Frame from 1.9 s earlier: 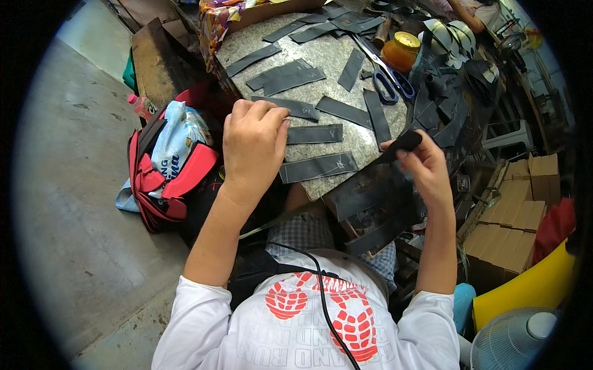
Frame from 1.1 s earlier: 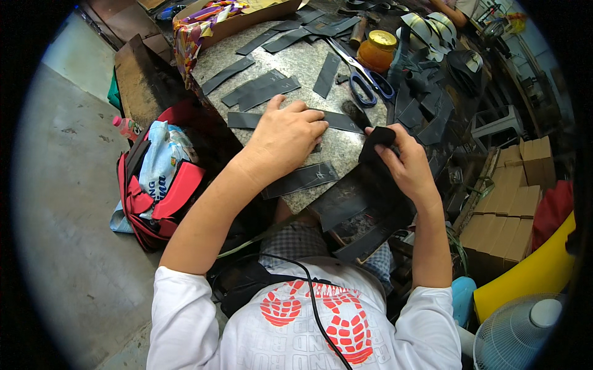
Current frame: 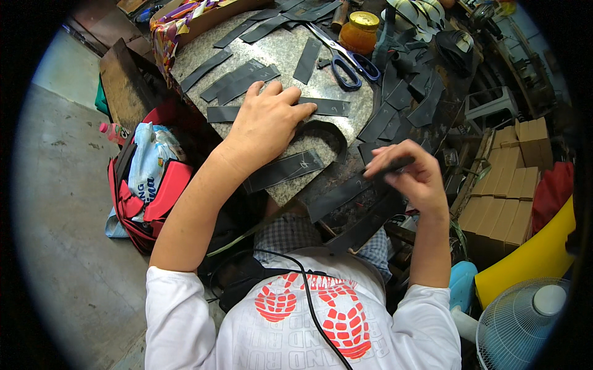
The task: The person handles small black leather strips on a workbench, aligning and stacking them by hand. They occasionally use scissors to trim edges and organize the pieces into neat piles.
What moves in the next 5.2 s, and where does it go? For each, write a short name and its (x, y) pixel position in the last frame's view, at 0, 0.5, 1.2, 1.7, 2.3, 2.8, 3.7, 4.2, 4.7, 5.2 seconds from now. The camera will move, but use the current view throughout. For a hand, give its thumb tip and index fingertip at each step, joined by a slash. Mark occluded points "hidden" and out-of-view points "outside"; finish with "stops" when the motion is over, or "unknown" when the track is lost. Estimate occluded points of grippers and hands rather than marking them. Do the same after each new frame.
tapered black leather piece: (391, 168) (361, 149) (352, 139) (361, 126) (381, 138) (390, 152) (357, 211) (328, 228) (329, 228) (331, 223)
black leather strip: (326, 131) (336, 118) (335, 116) (338, 102) (276, 105) stops
black leather strip: (206, 70) (206, 70) (206, 70) (206, 70) (219, 58) (206, 49) (298, 155) (305, 158) (306, 158) (301, 155)
left hand: (295, 121)/(309, 108) (311, 108)/(305, 102) (297, 123)/(322, 110) (333, 102)/(331, 94) (219, 70)/(218, 62) (193, 56)/(195, 52) (296, 164)/(306, 144) (302, 171)/(316, 153) (300, 170)/(314, 153) (296, 168)/(308, 150)
right hand: (384, 178)/(381, 158) (361, 146)/(351, 125) (355, 140)/(354, 125) (365, 124)/(359, 112) (386, 131)/(382, 126) (394, 144)/(395, 134) (362, 186)/(373, 171) (333, 202)/(345, 195) (333, 203)/(345, 196) (335, 199)/(346, 192)

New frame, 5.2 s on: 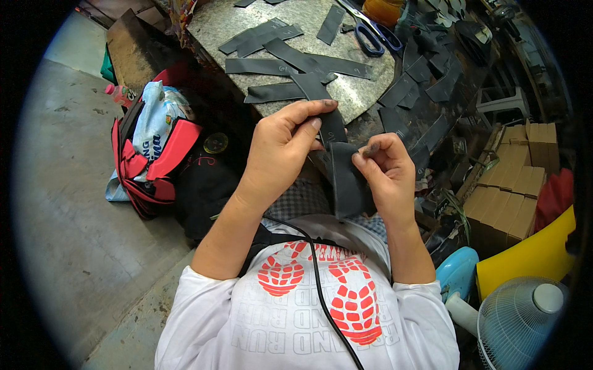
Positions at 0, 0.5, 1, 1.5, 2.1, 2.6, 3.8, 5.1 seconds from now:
tapered black leather piece: (350, 180) (353, 171) (434, 127) (459, 157) (475, 170) (458, 153) (379, 82) (379, 82)
black leather strip: (323, 109) (304, 106) (307, 54) hidden hidden (321, 38) stops
black leather strip: (342, 67) (342, 67) (342, 67) (356, 69) (398, 59) (326, 92) (318, 118) (310, 122)
left hand: (317, 121)/(331, 105) (299, 121)/(313, 103) (296, 65)/(311, 48) (339, 74)/(344, 63) (380, 49)/(386, 43) (308, 109)/(315, 88) (297, 121)/(316, 105) (291, 126)/(301, 106)
right hand: (354, 157)/(366, 151) (360, 152)/(373, 136) (432, 130)/(447, 104) (463, 150)/(470, 143) (485, 162)/(489, 157) (465, 137)/(468, 128) (435, 141)/(443, 139) (440, 165)/(434, 155)

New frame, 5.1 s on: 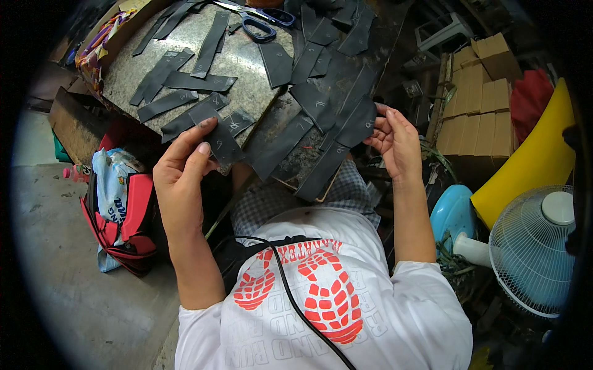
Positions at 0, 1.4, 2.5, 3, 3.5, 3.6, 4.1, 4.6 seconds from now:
blue-handled scissors: (256, 16) (256, 16) (256, 16) (256, 16) (256, 16) (256, 16) (261, 14) (276, 149)
black leather strip: (208, 53) (214, 34) (286, 136) (206, 121) (195, 132) (197, 131) (205, 133) (178, 137)
black leather strip: (216, 133) (244, 77) stops
angled black leather piece: (357, 123) (334, 121) (327, 136) stops
left hand: (204, 144)/(207, 122) (206, 47)/(201, 43) (250, 151)/(244, 87) (200, 116)/(184, 91) (200, 139)/(148, 101) (203, 139)/(156, 103) (211, 147)/(203, 124) (207, 157)/(172, 123)
right hand: (382, 114)/(374, 106) (342, 105)/(344, 86) (301, 103)/(290, 80) (267, 89)/(251, 64) (291, 29)/(293, 24) (282, 27)/(286, 19) (275, 17)/(283, 16) (294, 188)/(280, 168)

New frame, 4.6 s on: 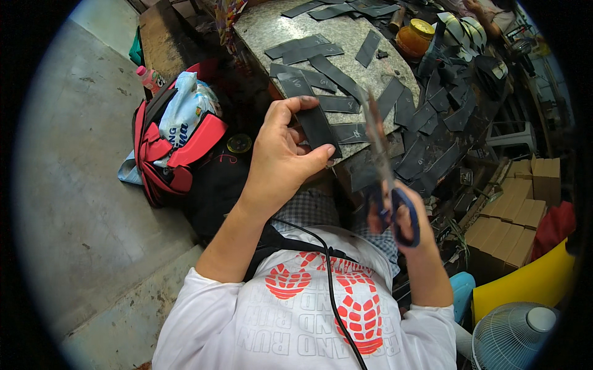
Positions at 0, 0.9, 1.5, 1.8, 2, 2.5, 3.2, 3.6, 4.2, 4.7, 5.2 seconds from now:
blue-handled scissors: (386, 176) (331, 212) (392, 71) (395, 74) stops
black leather strip: (310, 115) (293, 147) (323, 154) (373, 198) (398, 192) (375, 155) (360, 141) (365, 141) (365, 141) (366, 140) (372, 142)
angled black leather piece: (381, 198) (381, 198) (381, 198) (381, 198) (381, 198) (381, 198) (390, 200) (364, 198) (365, 198) (365, 198) (356, 204)
left hand: (331, 148)/(312, 100) (282, 162)/(273, 116) (307, 152)/(315, 129) (346, 195)/(352, 172) (358, 208)/(366, 185) (333, 173)/(338, 157) (341, 149)/(349, 133) (351, 153)/(361, 137) (351, 155)/(362, 140) (352, 155)/(361, 140) (356, 183)/(360, 139)
right hand: (383, 212)/(375, 191) (338, 237)/(338, 225) (398, 78)/(410, 72) (375, 197)/(379, 184) (394, 210)/(390, 203) (408, 177)/(419, 165) (401, 180)/(408, 168) (369, 184)/(384, 170) (369, 181)/(385, 173) (369, 181)/(384, 174) (358, 191)/(365, 183)

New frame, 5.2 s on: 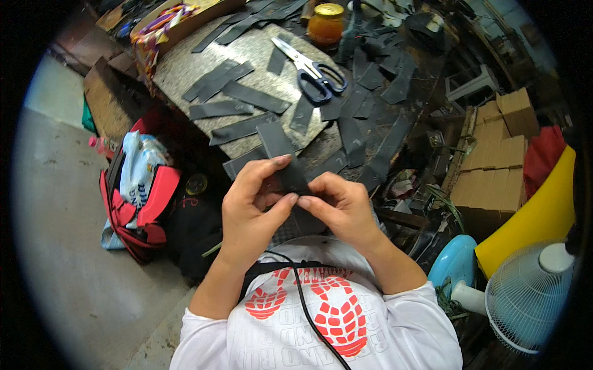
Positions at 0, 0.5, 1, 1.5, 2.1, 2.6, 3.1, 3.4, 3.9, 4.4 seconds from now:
black leather strip: (282, 157) (309, 167) (445, 64) (404, 62) (412, 68) stops
angled black leather piece: (306, 215) (316, 225) (439, 113) (395, 91) hidden hidden hidden hidden (391, 93) (391, 93)
angled black leather piece: (353, 102) (353, 102) (353, 102) (353, 102) (353, 102) (353, 102) (353, 102) (361, 106) (391, 71) (380, 100)
left hand: (294, 196)/(282, 153) (306, 205)/(287, 154) (294, 193)/(279, 147) (268, 210)/(264, 180) (269, 209)/(271, 189) (241, 184)/(244, 171) (263, 149)/(272, 135) (259, 149)/(268, 135) (261, 154)/(271, 140) (245, 160)/(253, 146)
right hand: (302, 202)/(307, 192) (315, 208)/(319, 211) (449, 73)/(449, 69) (401, 72)/(405, 74) (362, 98)/(363, 86) (378, 100)/(377, 95) (360, 81)/(376, 75) (371, 83)/(373, 80) (397, 86)/(400, 85) (379, 91)/(381, 93)

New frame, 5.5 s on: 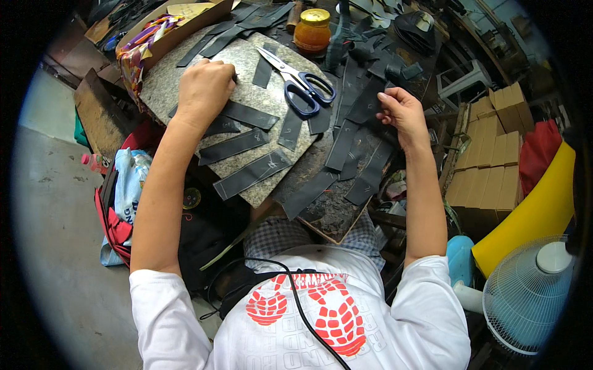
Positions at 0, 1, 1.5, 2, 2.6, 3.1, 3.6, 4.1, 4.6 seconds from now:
black leather strip: (230, 80) (259, 159) (256, 155) (259, 155) (262, 159) (267, 170) (268, 191) (290, 197) (306, 165)
angled black leather piece: (366, 101) (334, 189) (301, 221) (300, 219) (302, 220) (298, 228) (296, 241) (300, 251) (307, 218)
left hand: (230, 77)/(228, 73) (272, 187)/(277, 167) (261, 172)/(270, 155) (264, 178)/(274, 161) (270, 182)/(277, 164) (283, 210)/(273, 162) (281, 227)/(275, 181) (286, 236)/(278, 201) (293, 209)/(275, 166)
right hand: (380, 92)/(380, 94) (347, 162)/(350, 148) (304, 195)/(317, 177) (300, 197)/(312, 183) (301, 193)/(311, 181) (294, 207)/(299, 202) (294, 226)/(304, 222) (293, 234)/(303, 233) (307, 193)/(312, 196)

